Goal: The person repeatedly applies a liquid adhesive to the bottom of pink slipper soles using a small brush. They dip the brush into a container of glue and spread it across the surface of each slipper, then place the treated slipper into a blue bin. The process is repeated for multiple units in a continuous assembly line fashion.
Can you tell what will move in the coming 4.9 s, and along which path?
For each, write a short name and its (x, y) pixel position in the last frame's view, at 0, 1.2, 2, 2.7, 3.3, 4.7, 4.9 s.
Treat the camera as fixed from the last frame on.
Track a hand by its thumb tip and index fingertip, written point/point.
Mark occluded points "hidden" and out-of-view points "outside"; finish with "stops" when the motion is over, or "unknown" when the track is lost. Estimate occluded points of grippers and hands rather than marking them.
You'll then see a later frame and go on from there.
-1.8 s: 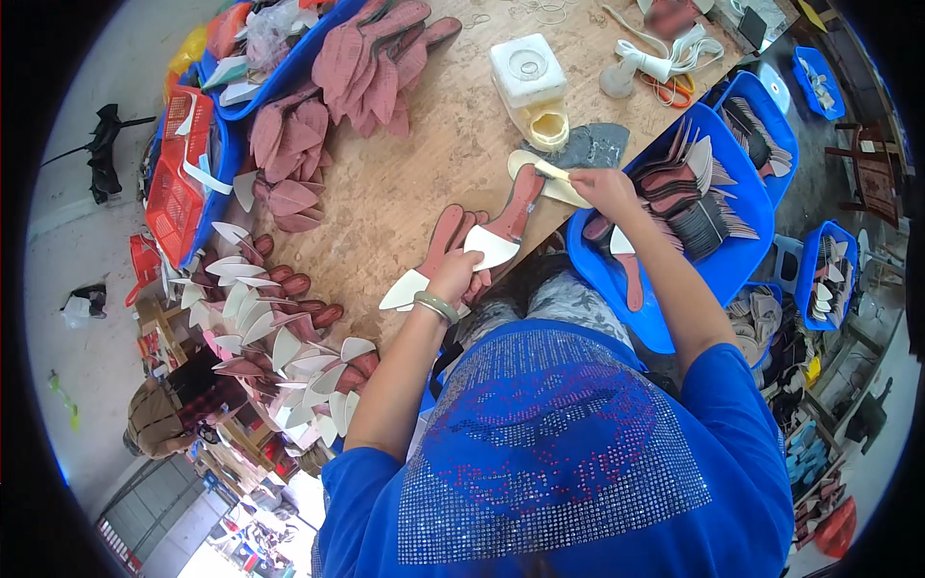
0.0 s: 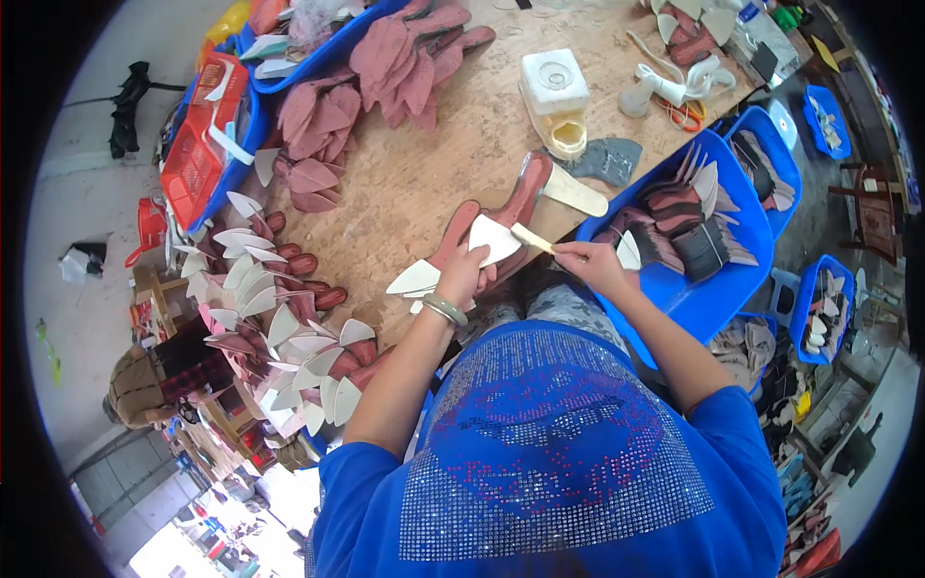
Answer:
small cream-handled glue brush: (535, 240) (452, 141) (518, 142) (561, 161) (586, 152) (571, 202) (573, 190)
pink slipper sole with white toe: (512, 214) (413, 209) (355, 230) (291, 179) (297, 161) hidden hidden
pink slipper sole with white toe: (441, 254) (441, 254) (441, 254) (441, 254) (436, 251) (508, 225) (508, 223)
left hand: (488, 246)/(493, 254) (415, 258)/(415, 249) (383, 289)/(357, 262) (328, 192)/(306, 178) (419, 284)/(419, 272) (488, 244)/(499, 247) (487, 239)/(491, 240)
right hand: (562, 259)/(558, 249) (494, 160)/(487, 148) (551, 160)/(552, 150) (586, 193)/(589, 181) (605, 170)/(607, 166) (589, 222)/(589, 215) (587, 205)/(587, 201)

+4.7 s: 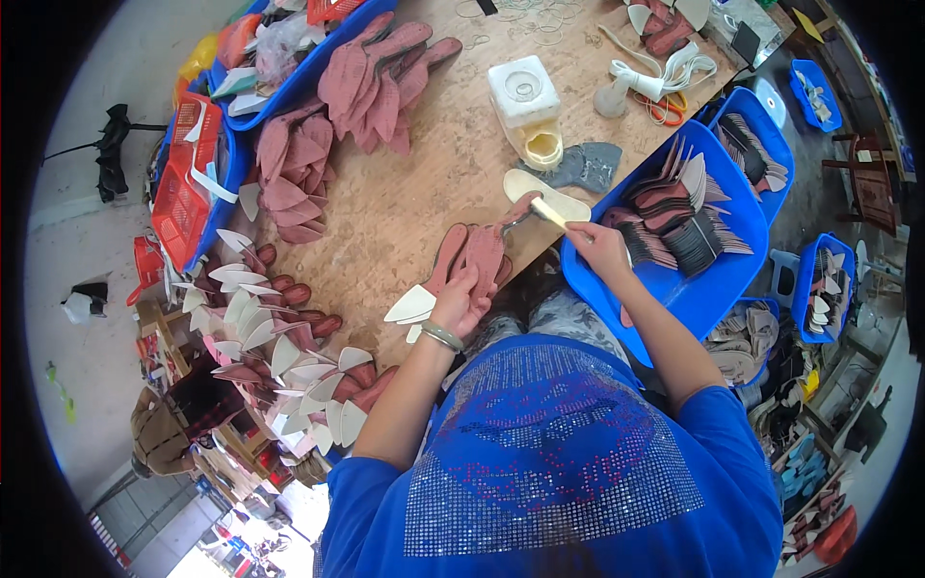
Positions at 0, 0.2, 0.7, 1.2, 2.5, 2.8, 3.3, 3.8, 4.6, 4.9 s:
small cream-handled glue brush: (551, 214) (552, 201) (501, 230) (551, 195) (563, 159) (540, 257) (560, 206) (527, 222) (542, 195) (559, 211)
pink slipper sole with white toe: (487, 246) (487, 244) (491, 246) (489, 243) (510, 242) (505, 241) (507, 244) stops
left hand: (471, 266)/(482, 266) (468, 261)/(473, 260) (470, 261)/(467, 261) (469, 261)/(472, 263) (485, 272)/(493, 287) (480, 270)/(488, 285) (477, 272)/(480, 286) (479, 275)/(482, 290) (482, 276)/(489, 291) (483, 272)/(488, 285)
right hand: (571, 233)/(571, 225) (568, 215)/(568, 209) (530, 244)/(527, 237) (569, 208)/(571, 202) (584, 179)/(588, 181) (571, 266)/(568, 259) (581, 216)/(580, 211) (550, 233)/(547, 229) (562, 208)/(561, 203) (578, 227)/(577, 221)

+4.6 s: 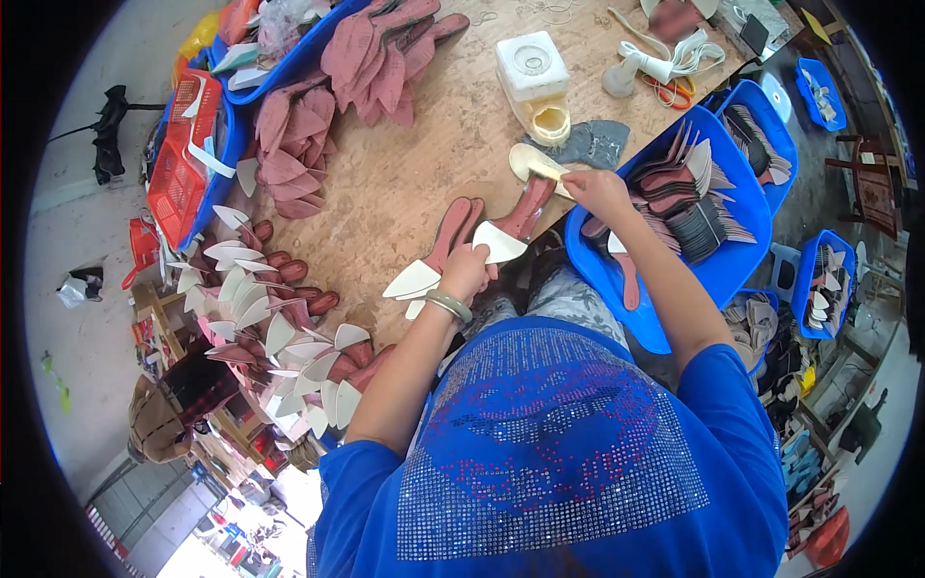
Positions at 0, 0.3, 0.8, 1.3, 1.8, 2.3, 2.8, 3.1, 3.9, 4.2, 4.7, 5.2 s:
small cream-handled glue brush: (548, 171) (565, 187) (509, 218) (419, 172) (534, 164) (563, 127) (564, 129) (574, 169) (557, 192) (545, 191) (551, 170) (498, 200)
pink slipper sole with white toe: (515, 221) (516, 222) (473, 207) (375, 194) (281, 176) (281, 176) hidden hidden hidden hidden hidden hidden
pink slipper sole with white toe: (437, 256) (437, 256) (437, 256) (437, 256) (437, 256) (442, 254) (467, 227) (493, 225) (482, 222) (477, 219) (479, 215) (488, 223)
left hand: (486, 250)/(492, 266) (487, 246)/(492, 259) (450, 245)/(463, 263) (367, 248)/(380, 259) (361, 221)/(343, 197) (417, 300)/(421, 288) (433, 258)/(440, 252) (474, 249)/(484, 244) (463, 246)/(469, 244) (457, 239)/(463, 240) (454, 234)/(460, 233) (461, 237)/(462, 230)
right hand: (568, 184)/(567, 180) (585, 204)/(583, 198) (537, 238)/(535, 232) (457, 190)/(454, 180) (562, 188)/(560, 178) (582, 143)/(583, 140) (584, 145)/(587, 145) (597, 190)/(594, 182) (575, 207)/(576, 202) (568, 212)/(568, 205) (567, 184)/(567, 177) (532, 214)/(529, 205)

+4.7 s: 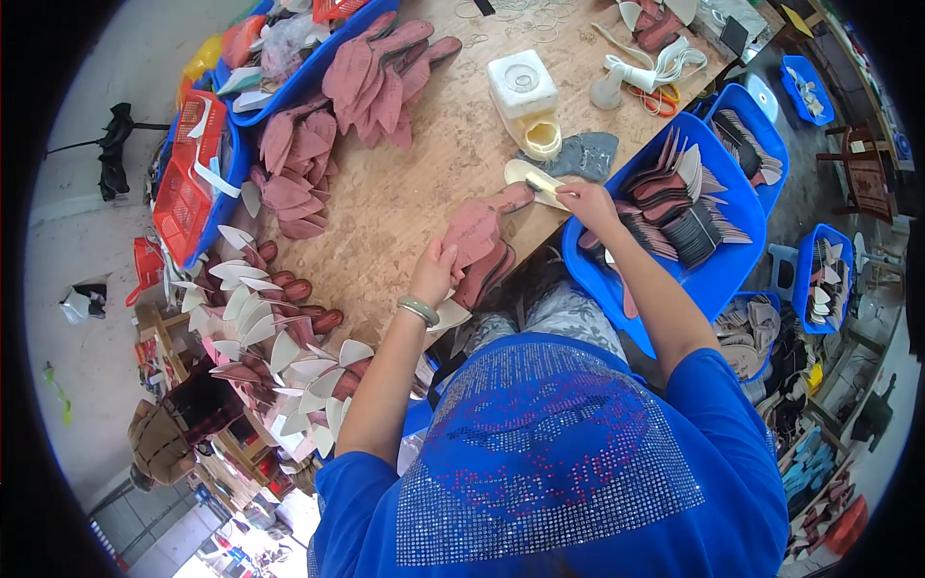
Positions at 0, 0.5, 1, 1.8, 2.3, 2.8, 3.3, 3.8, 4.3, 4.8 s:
small cream-handled glue brush: (545, 184) (495, 213) (542, 181) (521, 194) (541, 181) (557, 158) (551, 137) (540, 248) (553, 185) (503, 228)
pink slipper sole with white toe: (477, 228) (488, 236) (484, 230) (485, 232) (485, 229) (488, 227) (508, 228) stops
left hand: (454, 248)/(460, 247) (461, 251)/(461, 245) (458, 253)/(459, 249) (463, 253)/(455, 246) (463, 254)/(458, 247) (487, 255)/(464, 236) (488, 258)/(495, 268) (479, 254)/(484, 264) (477, 257)/(480, 271) (485, 258)/(488, 272)
right hand: (561, 196)/(560, 190) (528, 224)/(525, 216) (561, 195)/(561, 189) (544, 203)/(543, 197) (558, 194)/(557, 189) (576, 178)/(573, 176) (570, 149)/(576, 153) (568, 254)/(564, 247) (575, 194)/(574, 190) (531, 237)/(528, 230)

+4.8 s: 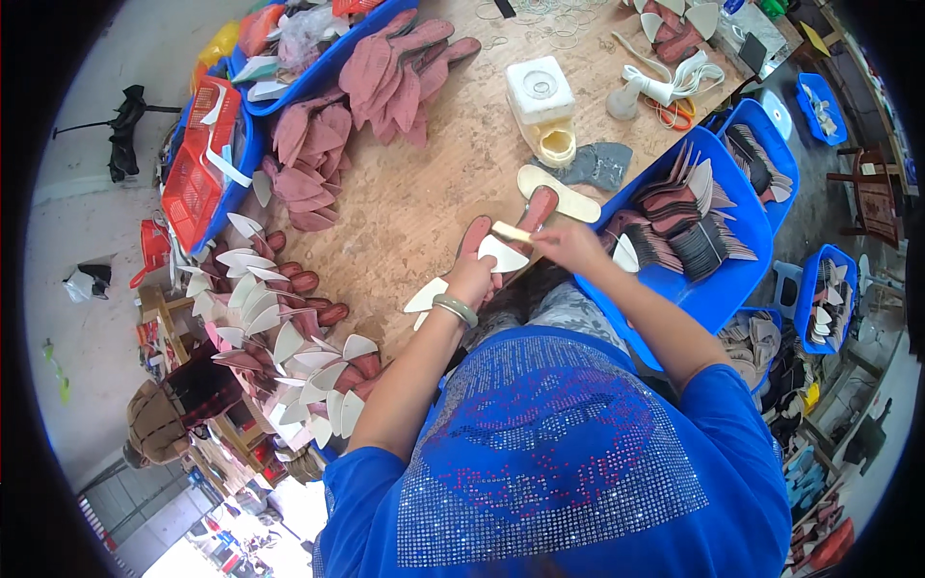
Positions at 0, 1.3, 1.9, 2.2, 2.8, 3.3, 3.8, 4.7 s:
small cream-handled glue brush: (513, 233) (546, 243) (504, 237) (479, 230) (512, 176) (574, 162) (570, 150) (565, 204)
pink slipper sole with white toe: (519, 236) (523, 237) (519, 236) (499, 221) (293, 208) (320, 243) stops
pink slipper sole with white toe: (455, 269) (455, 269) (455, 269) (455, 269) (455, 269) (458, 257) (509, 240) (499, 239)
left hand: (493, 262)/(496, 276) (499, 258)/(502, 266) (496, 261)/(502, 267) (471, 252)/(480, 262) (333, 212)/(307, 209) (435, 296)/(438, 285) (490, 247)/(499, 246) (482, 255)/(491, 253)
right hand: (540, 243)/(538, 236) (575, 251)/(569, 252) (526, 245)/(524, 239) (508, 237)/(503, 228) (541, 197)/(538, 190) (593, 183)/(595, 175) (588, 162)/(589, 162) (584, 218)/(583, 215)

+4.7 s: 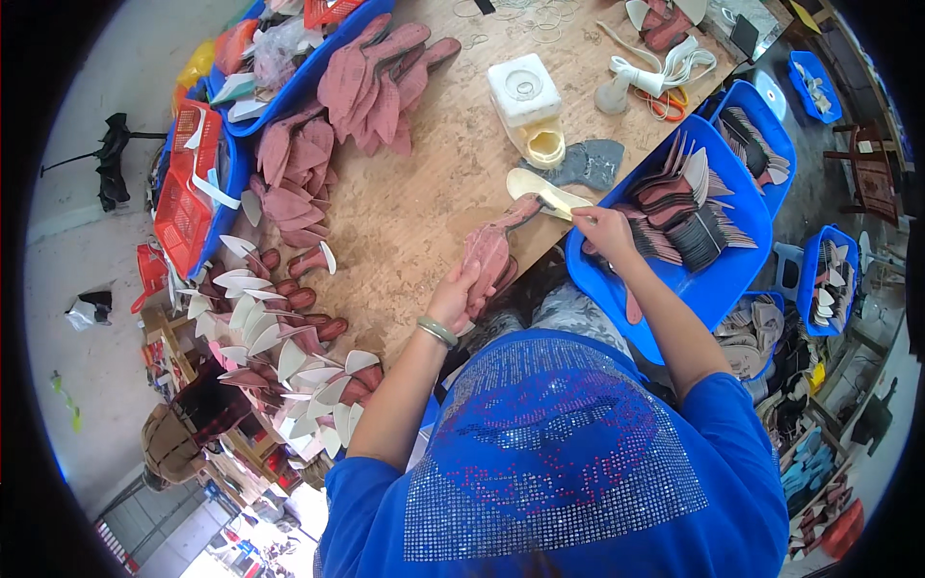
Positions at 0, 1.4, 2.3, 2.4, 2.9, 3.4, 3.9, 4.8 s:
small cream-handled glue brush: (558, 205) (536, 221) (520, 234) (536, 222) (555, 151) (565, 159) (541, 256) (529, 193)
pink slipper sole with white toe: (491, 247) (496, 246) (491, 250) (491, 248) (496, 239) (513, 238) stops
left hand: (475, 264)/(485, 261) (483, 259)/(490, 256) (479, 271)/(467, 253) (480, 270)/(469, 256) (502, 275)/(466, 233) (491, 262)/(497, 286) (482, 263)/(486, 274) (486, 266)/(491, 279)
right hand: (578, 219)/(576, 216) (559, 241)/(558, 234) (550, 251)/(546, 243) (561, 240)/(560, 233) (575, 167)/(576, 164) (584, 183)/(584, 179) (572, 264)/(567, 258) (556, 203)/(552, 200)

